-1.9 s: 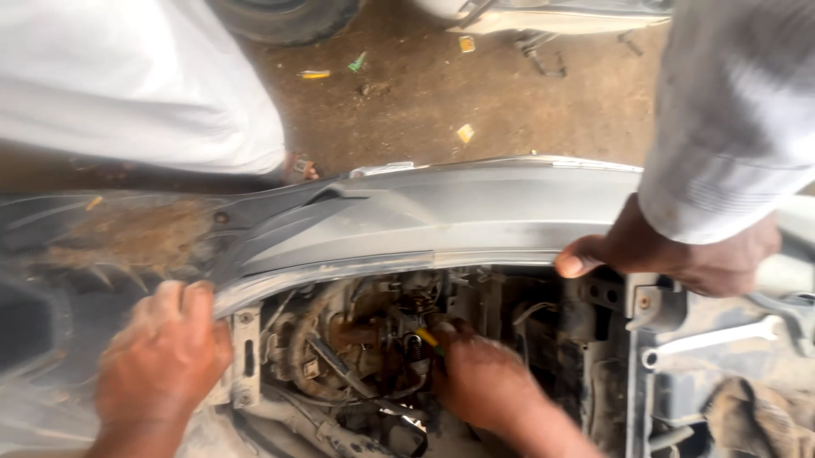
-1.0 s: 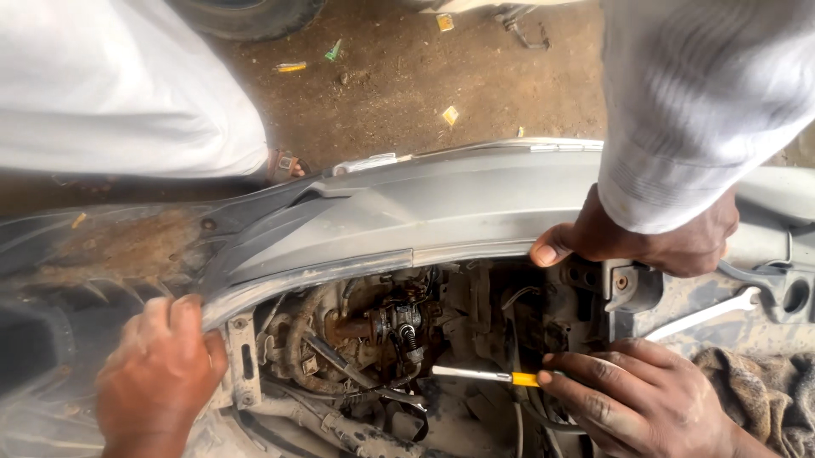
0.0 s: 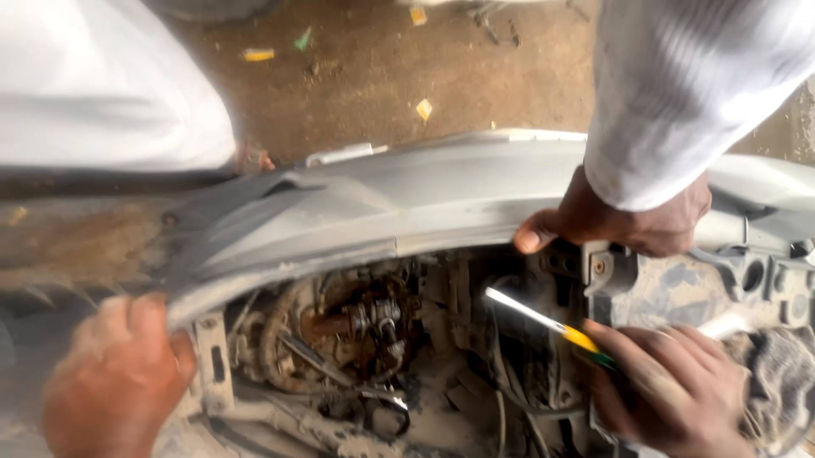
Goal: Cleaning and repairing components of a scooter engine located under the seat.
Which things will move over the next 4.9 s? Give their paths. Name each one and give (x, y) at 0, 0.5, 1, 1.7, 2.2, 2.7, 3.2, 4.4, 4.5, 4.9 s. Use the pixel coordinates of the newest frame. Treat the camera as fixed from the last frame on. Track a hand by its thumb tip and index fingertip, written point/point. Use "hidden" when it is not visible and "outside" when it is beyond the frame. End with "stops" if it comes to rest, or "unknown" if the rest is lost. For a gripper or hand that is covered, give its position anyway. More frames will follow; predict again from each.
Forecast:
screwdriver with green and yellow handle: (579, 340) (608, 384) (501, 347) (488, 330) (509, 324) (509, 316) (508, 312) (506, 314) (512, 316) (499, 303)
left hand: (169, 338)/(148, 315) (163, 329)/(136, 305) (168, 330)/(147, 302) (170, 332)/(156, 306) (178, 333)/(164, 304) (183, 322)/(170, 302) (184, 323)/(167, 302) (182, 333)/(158, 306) (183, 333)/(155, 297) (379, 361)/(369, 327)
right hand: (598, 354)/(605, 319) (630, 382)/(625, 356) (541, 384)/(524, 339) (528, 362)/(512, 313) (545, 371)/(538, 320) (556, 354)/(531, 300) (544, 350)/(524, 298) (551, 340)/(525, 305) (556, 344)/(529, 307) (535, 332)/(518, 307)

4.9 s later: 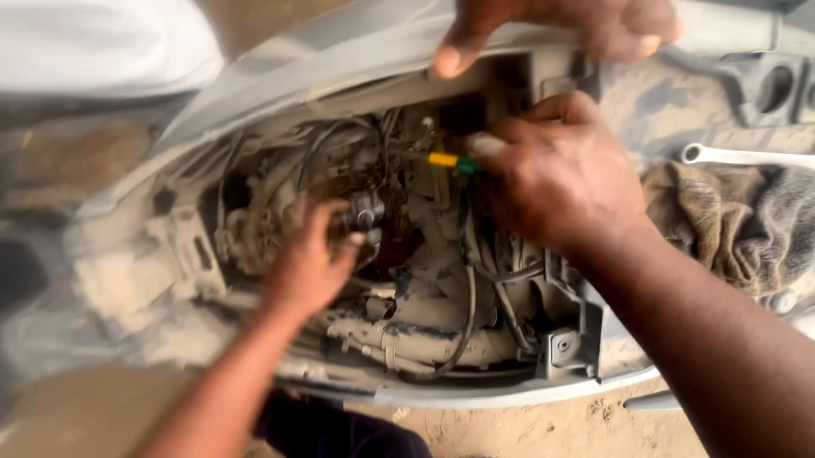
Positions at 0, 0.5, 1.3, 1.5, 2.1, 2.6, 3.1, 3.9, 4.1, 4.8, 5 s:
screwdriver with green and yellow handle: (443, 159) (433, 174) (415, 150) (411, 148) (412, 148) (407, 149) (403, 147) (412, 139) (402, 137) (406, 140) (411, 141)
left hand: (345, 241)/(333, 210) (372, 239)/(348, 238) (355, 217)/(375, 221) (352, 218)/(371, 216) (349, 215)/(363, 213) (343, 217)/(358, 212) (342, 224)/(357, 214) (349, 210)/(365, 219) (362, 206)/(354, 223) (362, 221)/(354, 241) (367, 219)/(363, 244)
right hand: (482, 186)/(469, 163) (470, 182)/(463, 169) (458, 171)/(444, 137) (456, 164)/(437, 132) (454, 167)/(434, 131) (452, 167)/(430, 134) (452, 167)/(427, 133) (450, 166)/(440, 136) (452, 162)/(428, 122) stops

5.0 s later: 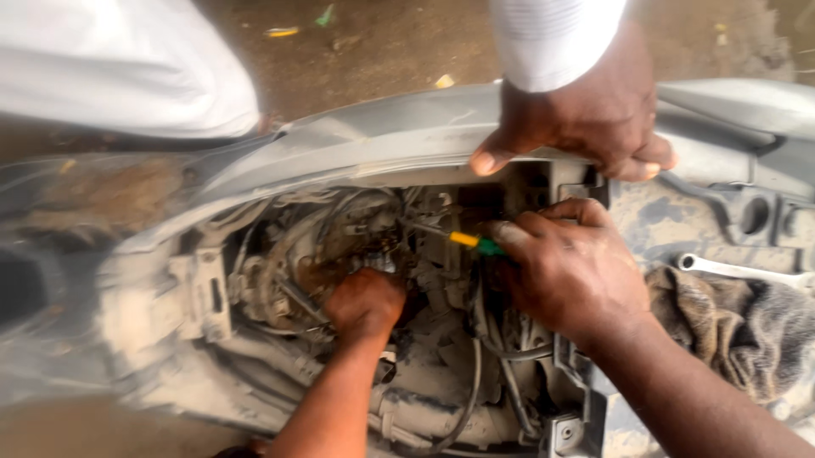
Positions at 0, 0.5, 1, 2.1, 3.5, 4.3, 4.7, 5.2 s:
screwdriver with green and yellow handle: (463, 239) (467, 236) (473, 240) (475, 238) (472, 242) (468, 240) (466, 248) (476, 255)
left hand: (388, 289)/(381, 313) (373, 284)/(366, 280) (374, 290)/(366, 285) (369, 290)/(364, 285) (367, 289)/(366, 280) (378, 268)/(382, 288) (378, 269)/(382, 288) (372, 272)/(376, 271)
right hand: (501, 265)/(483, 227) (508, 264)/(490, 223) (511, 273)/(496, 231) (513, 271)/(502, 226) (510, 269)/(503, 231) (507, 274)/(501, 233) (508, 281)/(503, 238) (515, 285)/(513, 246)

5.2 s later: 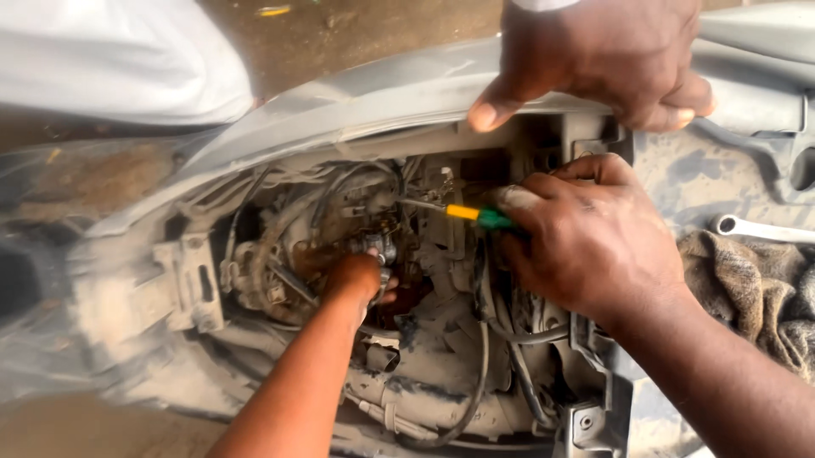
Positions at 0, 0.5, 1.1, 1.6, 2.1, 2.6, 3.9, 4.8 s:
left hand: (371, 251)/(377, 251) (372, 262)/(385, 266) (368, 259)/(379, 261) (375, 260)/(386, 262) (388, 256)/(397, 266) (335, 272)/(337, 273) (333, 267)/(333, 286) (333, 277)/(335, 269)

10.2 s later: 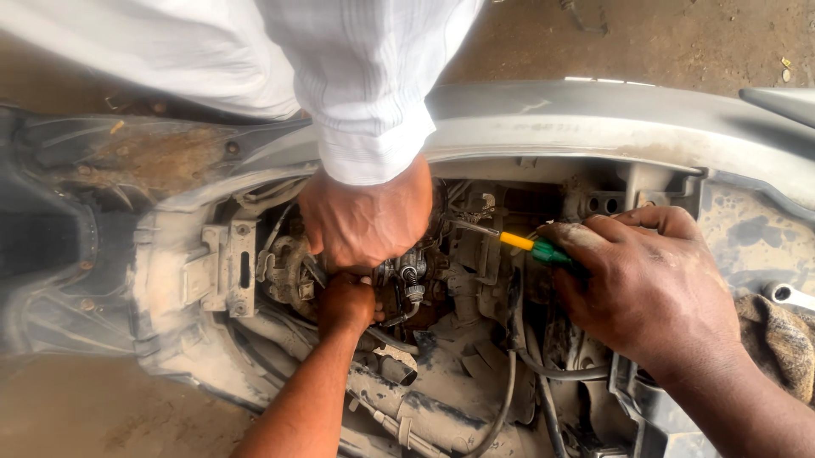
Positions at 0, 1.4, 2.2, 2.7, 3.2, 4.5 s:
left hand: (367, 279)/(371, 285) (361, 253)/(357, 248) (404, 190)/(393, 170) (397, 176)/(393, 153) (410, 207)/(404, 199) (398, 204)/(385, 166)
right hand: (555, 273)/(554, 234) (560, 276)/(557, 228) (562, 269)/(557, 230) (563, 272)/(556, 228) (560, 268)/(557, 226) (572, 271)/(567, 228)

